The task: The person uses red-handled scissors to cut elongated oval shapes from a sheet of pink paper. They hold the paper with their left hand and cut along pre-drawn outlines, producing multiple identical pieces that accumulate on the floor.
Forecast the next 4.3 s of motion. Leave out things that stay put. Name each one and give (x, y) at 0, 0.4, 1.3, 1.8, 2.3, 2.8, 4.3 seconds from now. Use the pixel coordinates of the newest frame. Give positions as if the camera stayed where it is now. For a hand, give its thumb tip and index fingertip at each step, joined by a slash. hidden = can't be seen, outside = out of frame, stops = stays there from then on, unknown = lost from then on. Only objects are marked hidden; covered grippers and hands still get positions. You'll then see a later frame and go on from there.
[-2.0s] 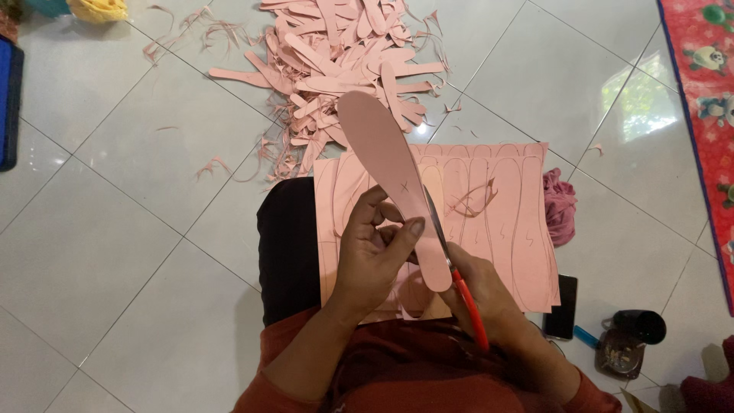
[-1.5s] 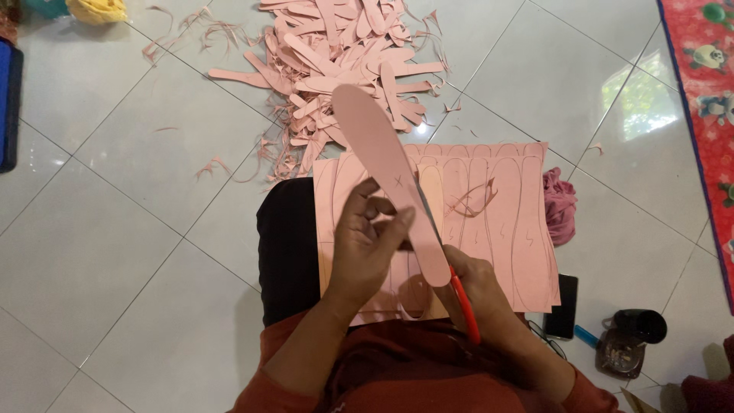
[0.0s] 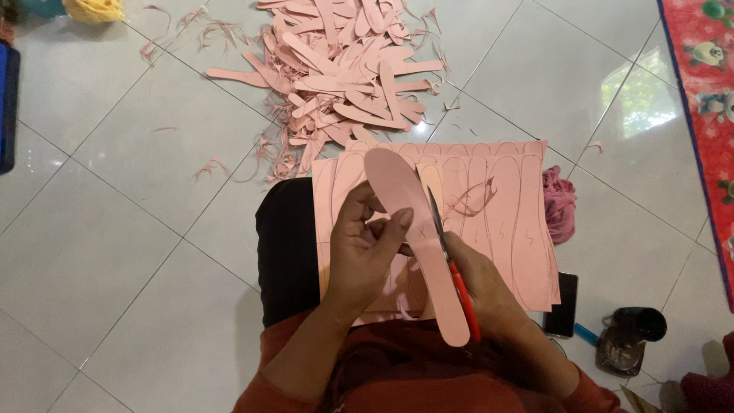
red-handled scissors: (450, 259) (451, 260) (457, 255) (471, 233) (493, 221) (505, 165) (442, 264)
pink paper oval cutout: (422, 239) (422, 240) (435, 260) (433, 256) (453, 200) (455, 155) hidden
pink paper strip with oval outline: hidden hidden hidden hidden (403, 262) (416, 247) (414, 264)
left hand: (406, 215)/(393, 183) (407, 217)/(394, 183) (425, 234)/(416, 195) (425, 232)/(415, 198) (411, 224)/(400, 202) (447, 257)/(419, 193) (404, 223)/(392, 187)
right hand: (428, 273)/(424, 257) (434, 272)/(434, 256) (435, 263)/(428, 239) (459, 242)/(442, 252) (472, 237)/(470, 237) (484, 172)/(481, 191) (436, 280)/(416, 248)

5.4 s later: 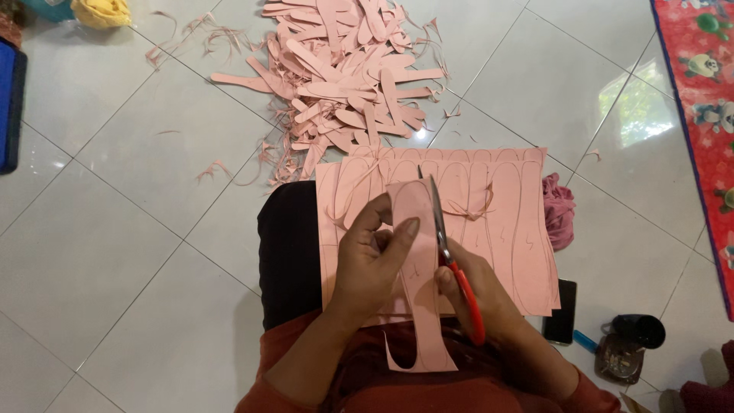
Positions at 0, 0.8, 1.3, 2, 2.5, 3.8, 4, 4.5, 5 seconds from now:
red-handled scissors: (447, 259) (453, 254) (460, 246) (465, 250) (471, 259) (444, 246) (444, 247) (442, 250) (440, 256)
pink paper strip with oval outline: (420, 273) (416, 277) (410, 281) (396, 286) (379, 290) (336, 205) (335, 204) (326, 184) (324, 173)
left hand: (414, 225)/(411, 199) (416, 224)/(406, 197) (429, 230)/(425, 199) (425, 237)/(430, 207) (415, 251)/(414, 219) (416, 211)/(426, 220) (414, 212)/(425, 221) (402, 210)/(410, 212) (394, 214)/(396, 214)
right hand: (436, 264)/(428, 256) (441, 262)/(441, 273) (454, 257)/(434, 254) (461, 265)/(444, 261) (468, 277)/(478, 283) (443, 258)/(413, 241) (445, 259)/(419, 261) (438, 267)/(430, 271) (440, 272)/(442, 287)

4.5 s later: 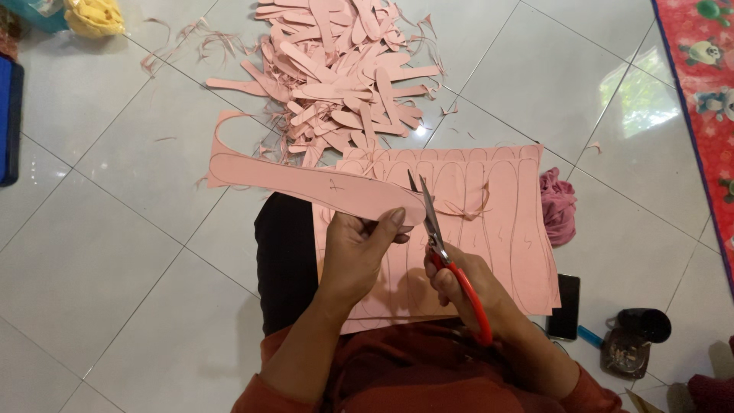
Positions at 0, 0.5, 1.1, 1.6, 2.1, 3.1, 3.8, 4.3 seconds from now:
pink paper strip with oval outline: (321, 187) (319, 176) (334, 153) (347, 150) (359, 153) (368, 158) (364, 161) (391, 178)
left hand: (399, 212)/(407, 213) (391, 215)/(393, 215) (397, 211)/(381, 185) (404, 216)/(389, 197) (412, 220)/(399, 197) (400, 211)/(404, 208) (387, 206)/(376, 178) (410, 225)/(397, 188)
right hand: (437, 268)/(430, 271) (439, 272)/(443, 287) (430, 272)/(428, 276) (434, 271)/(438, 282) (437, 269)/(439, 278) (435, 274)/(437, 282) (429, 274)/(442, 282) (432, 281)/(426, 258)

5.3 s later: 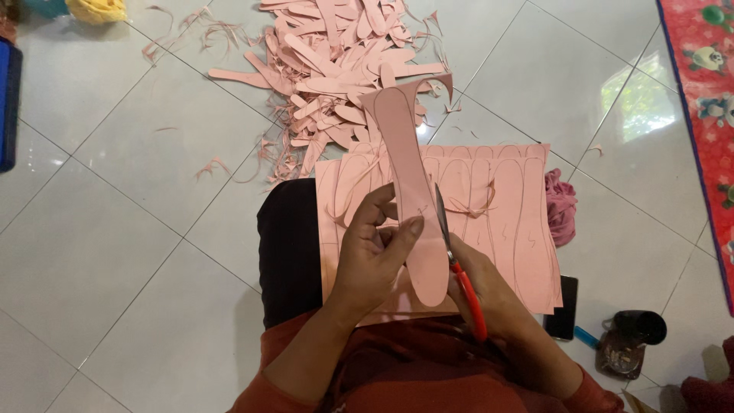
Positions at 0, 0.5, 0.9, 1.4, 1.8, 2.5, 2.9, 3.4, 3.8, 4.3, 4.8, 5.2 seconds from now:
red-handled scissors: (452, 259) (452, 258) (458, 256) (452, 262) (454, 266) (461, 257) (460, 254) (445, 256) (447, 256) (452, 249) (458, 238) (459, 243)
pink paper strip with oval outline: (413, 195) (415, 203) (427, 211) (426, 241) (426, 243) (442, 262) (443, 259) (434, 288) (433, 295) (435, 290) (428, 291) (405, 292)
left hand: (417, 223)/(406, 188) (420, 228)/(412, 194) (429, 234)/(422, 201) (416, 223)/(403, 189) (416, 223)/(403, 189) (434, 237)/(423, 202) (430, 226)/(425, 201) (421, 221)/(407, 215) (424, 225)/(413, 220) (430, 220)/(419, 215) (439, 218)/(428, 216) (430, 222)/(428, 212)
right hand: (437, 272)/(424, 242) (437, 270)/(424, 241) (441, 257)/(434, 248) (427, 274)/(416, 237) (426, 281)/(420, 250) (435, 263)/(427, 241) (432, 264)/(427, 252) (426, 266)/(416, 239) (425, 263)/(417, 246) (440, 253)/(431, 243) (445, 250)/(428, 221) (443, 253)/(436, 250)

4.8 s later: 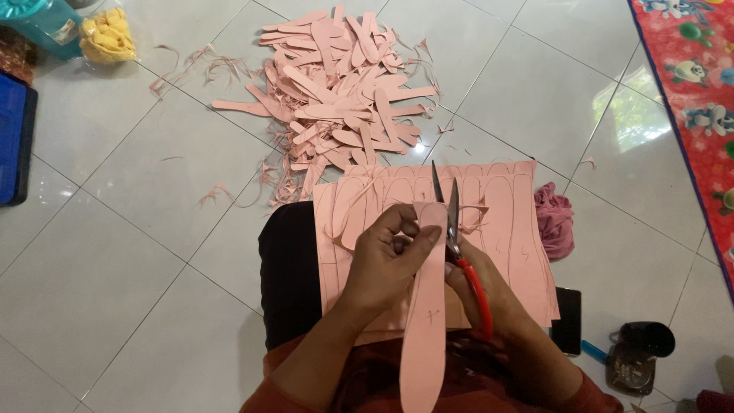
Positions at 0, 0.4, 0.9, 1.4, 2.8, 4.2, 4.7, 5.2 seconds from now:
red-handled scissors: (455, 254) (457, 258) (456, 267) (457, 257) (444, 264) stops
pink paper strip with oval outline: (428, 307) (405, 309) (380, 315) (351, 270) (320, 227) (336, 172) (352, 151) (375, 153)
left hand: (435, 235)/(425, 233) (426, 239)/(424, 229) (418, 247)/(417, 230) (406, 227)/(418, 214) (402, 224)/(405, 213) (412, 241)/(392, 189) (401, 222)/(378, 188) (414, 233)/(390, 188)
right hand: (443, 266)/(425, 237) (441, 269)/(435, 266) (444, 285)/(438, 278) (449, 271)/(441, 280) (446, 274)/(428, 278) (440, 285)/(450, 293) (436, 280)/(442, 291) (435, 282)/(439, 291)

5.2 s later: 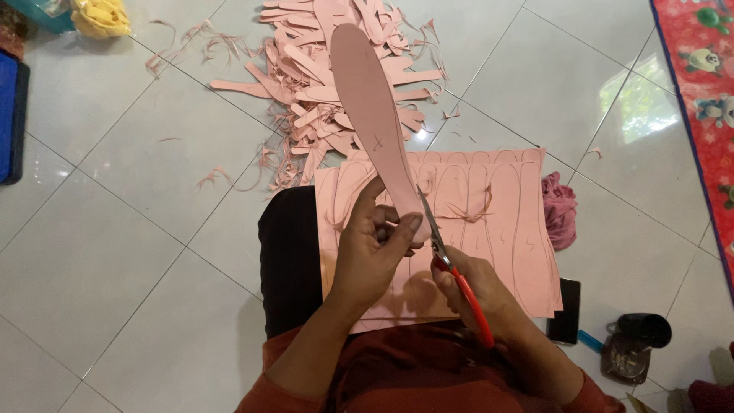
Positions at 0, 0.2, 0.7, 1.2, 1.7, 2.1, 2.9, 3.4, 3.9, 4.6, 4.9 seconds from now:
red-handled scissors: (444, 256) (444, 256) (445, 255) (444, 255) (451, 262) (450, 265) (457, 268) (459, 264) (457, 265) (456, 258) (458, 258)
pink paper strip with oval outline: (378, 138) (374, 138) (387, 141) (382, 140) (407, 169) (402, 171) (417, 206) (428, 220) (423, 219) (436, 245) (438, 249)
left hand: (416, 221)/(393, 175) (414, 219)/(391, 174) (418, 221)/(399, 180) (409, 203)/(394, 170) (423, 225)/(409, 185) (420, 222)/(406, 186) (416, 224)/(408, 192) (428, 235)/(419, 200) (417, 212)/(408, 187) (429, 229)/(421, 198) (432, 231)/(424, 202)
right hand: (436, 270)/(439, 279) (434, 267)/(441, 277) (435, 268)/(442, 274) (433, 265)/(441, 279) (442, 276)/(427, 245) (441, 275)/(433, 255) (438, 273)/(422, 237) (436, 262)/(421, 247) (438, 269)/(429, 253) (435, 272)/(429, 239) (439, 269)/(431, 241)

